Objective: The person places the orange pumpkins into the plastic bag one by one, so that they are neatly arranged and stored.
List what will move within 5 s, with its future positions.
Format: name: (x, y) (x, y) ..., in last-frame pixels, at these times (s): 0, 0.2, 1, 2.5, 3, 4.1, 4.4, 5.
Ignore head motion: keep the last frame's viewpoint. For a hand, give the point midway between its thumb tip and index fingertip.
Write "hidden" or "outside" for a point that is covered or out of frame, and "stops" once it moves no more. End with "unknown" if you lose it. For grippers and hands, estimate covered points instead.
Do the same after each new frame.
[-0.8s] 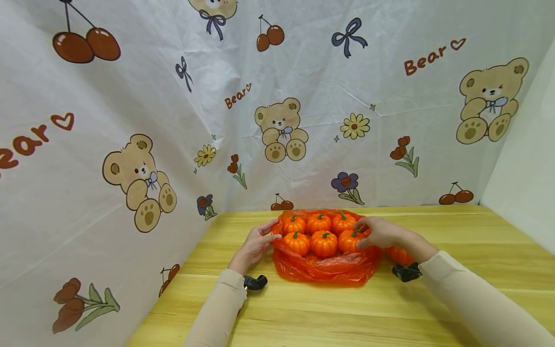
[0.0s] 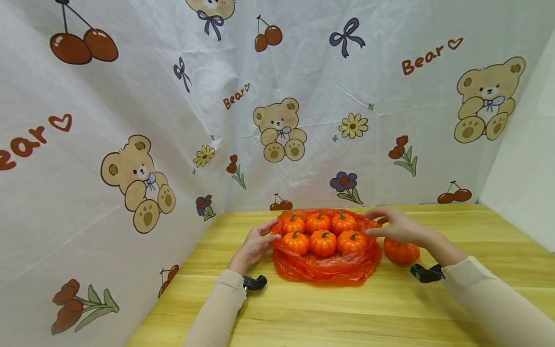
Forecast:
small orange pumpkin: (401, 251) (401, 251) (401, 251) (397, 236) (376, 231) (333, 239) (326, 243) (324, 244)
right hand: (368, 227) (375, 223) (392, 230) (396, 236) (375, 230) (333, 238) (328, 245) (325, 247)

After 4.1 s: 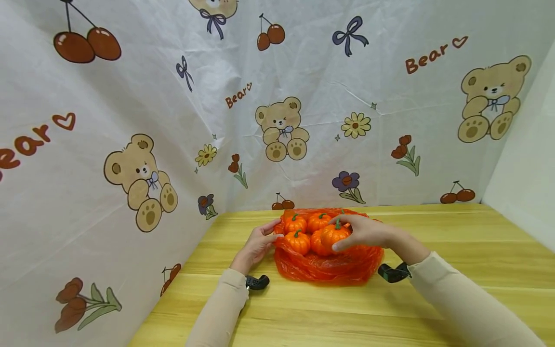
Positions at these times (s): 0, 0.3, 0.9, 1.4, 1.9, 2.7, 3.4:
small orange pumpkin: (336, 239) (328, 243) (327, 244) (326, 244) (325, 249) (324, 255) (325, 256)
right hand: (336, 238) (331, 245) (327, 247) (325, 246) (327, 248) (330, 252) unknown

